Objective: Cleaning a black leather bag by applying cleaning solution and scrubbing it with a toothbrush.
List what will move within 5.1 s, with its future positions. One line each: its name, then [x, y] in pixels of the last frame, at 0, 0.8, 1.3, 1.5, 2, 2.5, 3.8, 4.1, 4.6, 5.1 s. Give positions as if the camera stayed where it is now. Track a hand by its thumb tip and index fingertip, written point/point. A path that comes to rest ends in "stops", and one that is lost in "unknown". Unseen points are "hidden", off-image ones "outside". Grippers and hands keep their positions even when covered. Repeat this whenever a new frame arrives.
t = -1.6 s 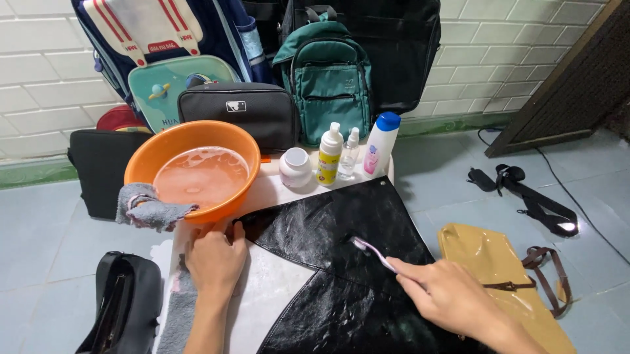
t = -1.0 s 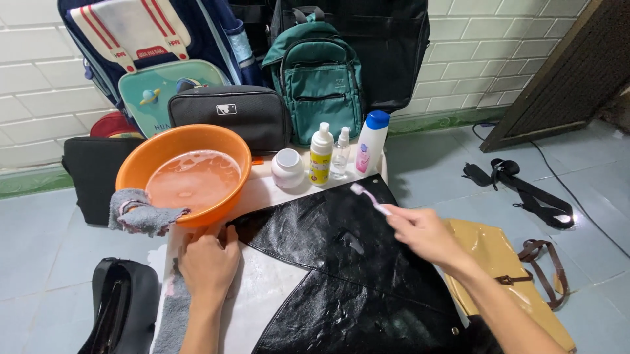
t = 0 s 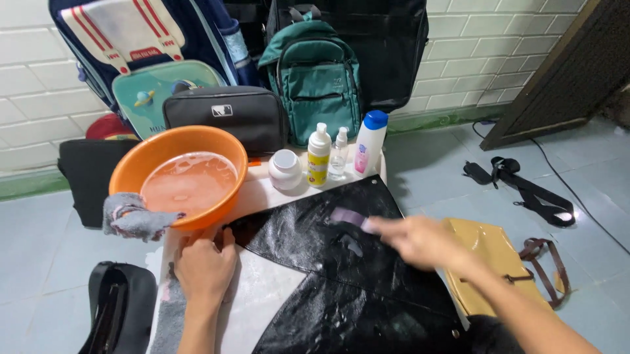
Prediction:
purple and white toothbrush: [364, 224] [349, 325] [421, 334] [410, 270] [393, 209] [390, 192] [385, 186] [363, 198] [338, 210] [323, 227]
left hand: [226, 231]/[218, 234] [228, 228]/[216, 242] [229, 231]/[219, 237] [228, 231]/[218, 248] [227, 228]/[216, 246] [225, 232]/[215, 235] [227, 230]/[215, 251] [226, 232]/[216, 244] [228, 232]/[218, 244] [228, 232]/[219, 248]
right hand: [394, 229]/[371, 223] [401, 351]/[371, 325] outside/[437, 327] [453, 301]/[426, 273] [412, 229]/[396, 215] [404, 218]/[388, 204] [389, 215]/[385, 199] [371, 237]/[363, 216] [354, 246]/[337, 229] [352, 255]/[335, 232]

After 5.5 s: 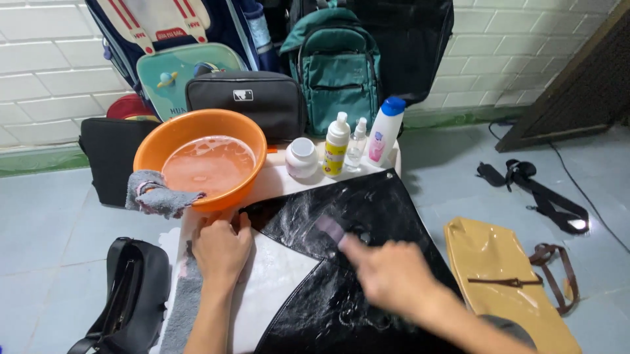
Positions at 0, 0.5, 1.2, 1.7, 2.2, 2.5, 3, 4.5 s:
purple and white toothbrush: [339, 236] [346, 224] [329, 246] [368, 232] [331, 262] [366, 242] [352, 266] [412, 201]
left hand: [242, 213]/[234, 228] [242, 215]/[229, 235] [239, 215]/[227, 236] [240, 215]/[227, 235] [240, 215]/[227, 235] [240, 216]/[228, 233] [238, 217]/[226, 231] [239, 216]/[226, 239]
right hand: [365, 269]/[344, 242] [368, 252]/[356, 229] [354, 279]/[337, 250] [391, 263]/[379, 238] [363, 299]/[348, 265] [393, 278]/[378, 249] [392, 294]/[366, 250] [439, 228]/[417, 210]

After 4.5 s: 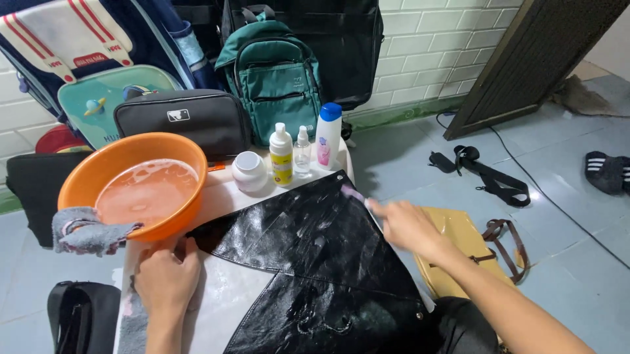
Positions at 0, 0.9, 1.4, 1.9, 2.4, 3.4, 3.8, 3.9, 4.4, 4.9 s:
purple and white toothbrush: [363, 200] [366, 183] [366, 183] [361, 196] [366, 218] [380, 216] [377, 219] [382, 235] [361, 212] [351, 232]
left hand: [189, 243]/[179, 270] [188, 241]/[179, 267] [185, 237]/[178, 249] [180, 240]/[173, 257] [181, 237]/[175, 253] [182, 238]/[176, 252] [183, 239]/[175, 257] [182, 239]/[175, 260] [183, 240]/[175, 253] [184, 241]/[177, 248]
right hand: [390, 222]/[370, 207] [401, 191]/[375, 186] [404, 191]/[377, 189] [401, 200]/[371, 198] [404, 215]/[382, 218] [393, 204]/[404, 206] [396, 210]/[410, 211] [396, 221]/[411, 219] [376, 202]/[390, 204] [364, 210]/[382, 208]

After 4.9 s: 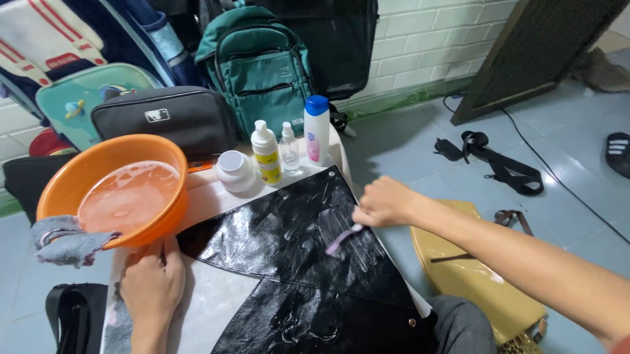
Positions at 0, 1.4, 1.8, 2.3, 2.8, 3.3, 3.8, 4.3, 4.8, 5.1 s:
purple and white toothbrush: [348, 234] [394, 274] [413, 294] [420, 295] [392, 243] [403, 264] [399, 253] [381, 283] [351, 293] [355, 268]
left hand: [171, 245]/[165, 251] [178, 245]/[169, 259] [182, 245]/[170, 259] [181, 246]/[171, 259] [178, 245]/[168, 255] [176, 246]/[166, 255] [184, 248]/[174, 257] stops
right hand: [362, 211]/[381, 209] [408, 243]/[428, 243] [419, 261]/[445, 268] [425, 259]/[445, 267] [415, 222]/[429, 237] [419, 239]/[432, 250] [427, 255]/[429, 265] [410, 317]/[398, 294] [380, 317]/[371, 297] [375, 306]/[375, 296]

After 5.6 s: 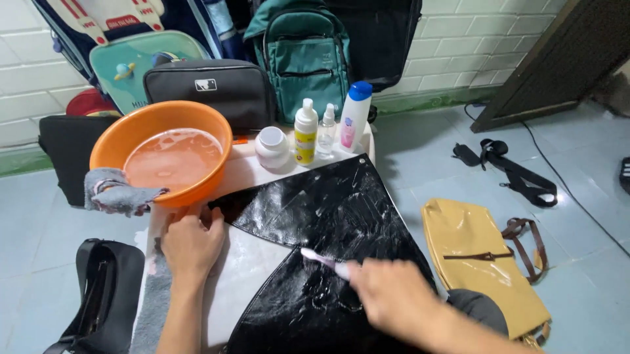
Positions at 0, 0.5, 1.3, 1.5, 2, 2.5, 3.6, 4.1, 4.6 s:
purple and white toothbrush: [333, 265] [340, 258] [388, 212] [339, 269] [292, 315] [290, 313] [268, 344] outside [362, 298]
left hand: [216, 211]/[206, 216] [219, 211]/[208, 219] [216, 213]/[203, 223] [218, 214]/[207, 212] outside/[222, 353] outside outside/[246, 353] outside outside/[237, 348]
right hand: [361, 285]/[357, 277] [371, 279]/[365, 262] [405, 243]/[411, 245] [372, 298]/[357, 276] [338, 340]/[307, 298] [330, 344]/[312, 310] outside/[292, 335] outside [387, 350]/[379, 305]

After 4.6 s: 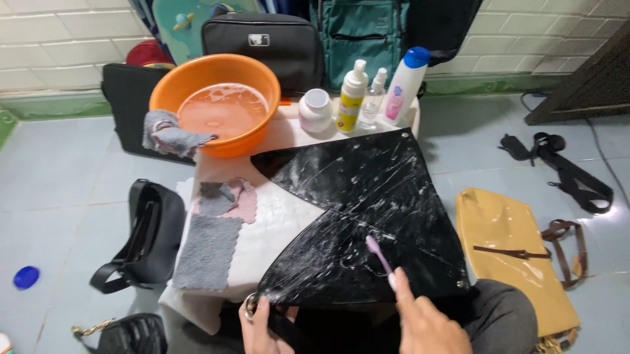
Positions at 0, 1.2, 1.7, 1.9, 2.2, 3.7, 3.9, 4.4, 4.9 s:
purple and white toothbrush: [385, 265] [443, 303] [370, 312] [355, 307] [352, 298] [359, 246] [316, 282] [334, 259] [347, 257]
left hand: [262, 301]/[261, 291] [317, 310]/[332, 282] [329, 312]/[361, 295] [325, 313]/[364, 294] [328, 313]/[364, 293] [279, 322]/[298, 293] [280, 322]/[304, 292] [285, 322]/[319, 306] [282, 322]/[307, 297]
right hand: [404, 315]/[401, 273] outside/[451, 320] [396, 330]/[399, 352] [395, 320]/[401, 336] [392, 343]/[373, 317] [383, 293]/[376, 262] [359, 315]/[347, 275] [361, 303]/[350, 262] [374, 314]/[357, 268]

